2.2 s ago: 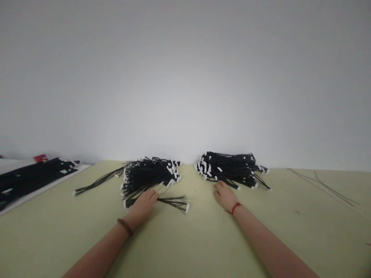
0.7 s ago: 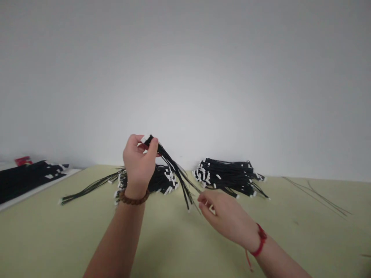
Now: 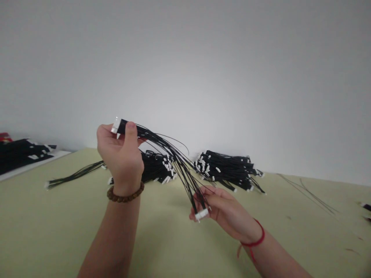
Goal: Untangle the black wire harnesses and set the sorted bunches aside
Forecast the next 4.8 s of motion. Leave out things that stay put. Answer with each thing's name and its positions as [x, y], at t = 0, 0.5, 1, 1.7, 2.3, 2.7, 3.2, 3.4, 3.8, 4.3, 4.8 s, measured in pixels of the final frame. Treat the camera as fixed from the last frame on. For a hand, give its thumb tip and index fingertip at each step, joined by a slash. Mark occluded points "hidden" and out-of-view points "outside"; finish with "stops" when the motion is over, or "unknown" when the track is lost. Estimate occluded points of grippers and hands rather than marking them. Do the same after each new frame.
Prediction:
black wire harness with white connectors: [167, 151] [177, 154] [183, 162] [201, 170] [227, 201] [233, 206] [231, 211] [228, 209] [229, 206] [227, 201] [217, 205]
left hand: [133, 124]/[121, 129] [143, 131]/[137, 129] [158, 138]/[154, 142] [189, 156]/[188, 151] [217, 180]/[216, 177] [208, 169]/[204, 172] [210, 172]/[208, 169] [212, 170]/[211, 169] [212, 168]/[212, 172] [211, 167]/[211, 176] [219, 176]/[217, 185]
right hand: [201, 199]/[196, 201] [223, 176]/[219, 178] [239, 176]/[233, 174] [261, 194]/[256, 179] [232, 198]/[225, 186] [247, 191]/[237, 184] [245, 192]/[236, 184] [238, 201]/[229, 184] [224, 204]/[216, 198] [223, 191]/[222, 195] [222, 192]/[223, 194]

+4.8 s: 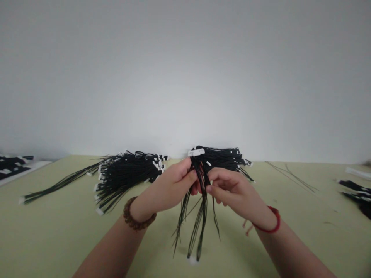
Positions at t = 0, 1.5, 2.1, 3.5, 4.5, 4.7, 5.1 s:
black wire harness with white connectors: [201, 201] [200, 191] [204, 187] [203, 193] [202, 188] stops
left hand: [201, 171]/[200, 180] [208, 175]/[215, 173] [203, 168]/[209, 169] [212, 186]/[215, 180] [209, 177]/[214, 179] [203, 170]/[208, 170] [201, 169]/[205, 162]
right hand: [206, 188]/[208, 189] [209, 187]/[207, 196] [219, 181]/[217, 175] [212, 181]/[216, 179] [208, 188]/[204, 179] [208, 187]/[205, 182] [213, 185]/[206, 193]

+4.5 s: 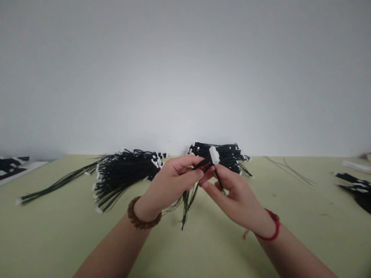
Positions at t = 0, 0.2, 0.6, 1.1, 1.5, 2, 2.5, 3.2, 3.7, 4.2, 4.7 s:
black wire harness with white connectors: [198, 184] [200, 184] [199, 186] [201, 197] [199, 181] [188, 158] [176, 150] [161, 154] [170, 153] [207, 197] [216, 204]
left hand: [205, 172]/[210, 174] [199, 166]/[204, 165] [197, 164]/[201, 157] unknown
right hand: [205, 184]/[201, 175] [205, 183]/[202, 178] [209, 180]/[202, 188] [200, 183]/[186, 175] [210, 219]/[187, 186] [236, 195]/[222, 181] [242, 164]/[238, 164] [189, 201]/[189, 197] [222, 158]/[221, 148] [220, 172]/[212, 164] [216, 170]/[211, 166]

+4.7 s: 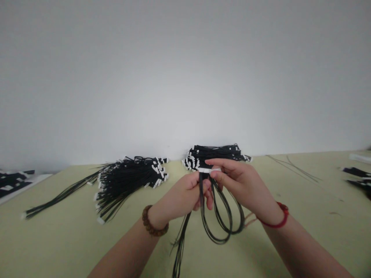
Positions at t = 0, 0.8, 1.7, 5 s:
black wire harness with white connectors: [212, 208] [198, 236] [198, 229] [192, 238]
left hand: [212, 179]/[213, 191] outside [188, 190]/[186, 194] [189, 210]/[186, 215]
right hand: [211, 173]/[206, 169] [183, 205]/[187, 210] unknown

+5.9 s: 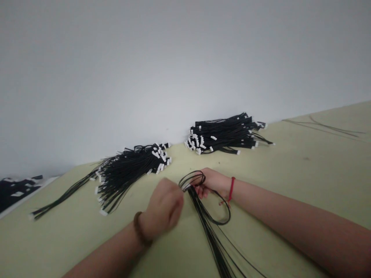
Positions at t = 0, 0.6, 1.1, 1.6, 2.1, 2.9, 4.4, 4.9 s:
black wire harness with white connectors: [204, 210] [209, 218] [201, 217] [193, 208] [193, 210] [189, 201] [187, 202] [188, 205]
left hand: [188, 201]/[187, 203] [198, 190]/[206, 187] [191, 188]/[191, 198] unknown
right hand: [186, 181]/[189, 191] [187, 198]/[193, 202] [190, 178]/[189, 182] [186, 182]/[191, 188] [186, 181]/[191, 189] [190, 200]/[199, 213] [194, 172]/[194, 174] [197, 189]/[202, 194]

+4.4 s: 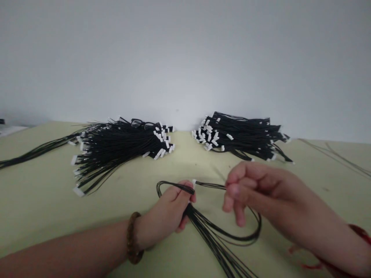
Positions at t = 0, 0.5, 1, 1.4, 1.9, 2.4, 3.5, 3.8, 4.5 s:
black wire harness with white connectors: [203, 216] [199, 217] [197, 218] [198, 222] [199, 212] [197, 212] [199, 218] [199, 218] [198, 221]
left hand: [192, 184]/[195, 200] [193, 185]/[195, 204] [196, 186]/[195, 204] [200, 191]/[197, 207] [192, 182]/[191, 198] [194, 184]/[192, 202] [194, 184]/[195, 201] [196, 187]/[196, 202] [199, 192]/[195, 207]
right hand: [233, 183]/[230, 186] [218, 200]/[224, 209] [218, 205]/[219, 213] [217, 204]/[216, 212] [225, 238]/[220, 251] [205, 215]/[209, 231] [213, 198]/[217, 207] stops

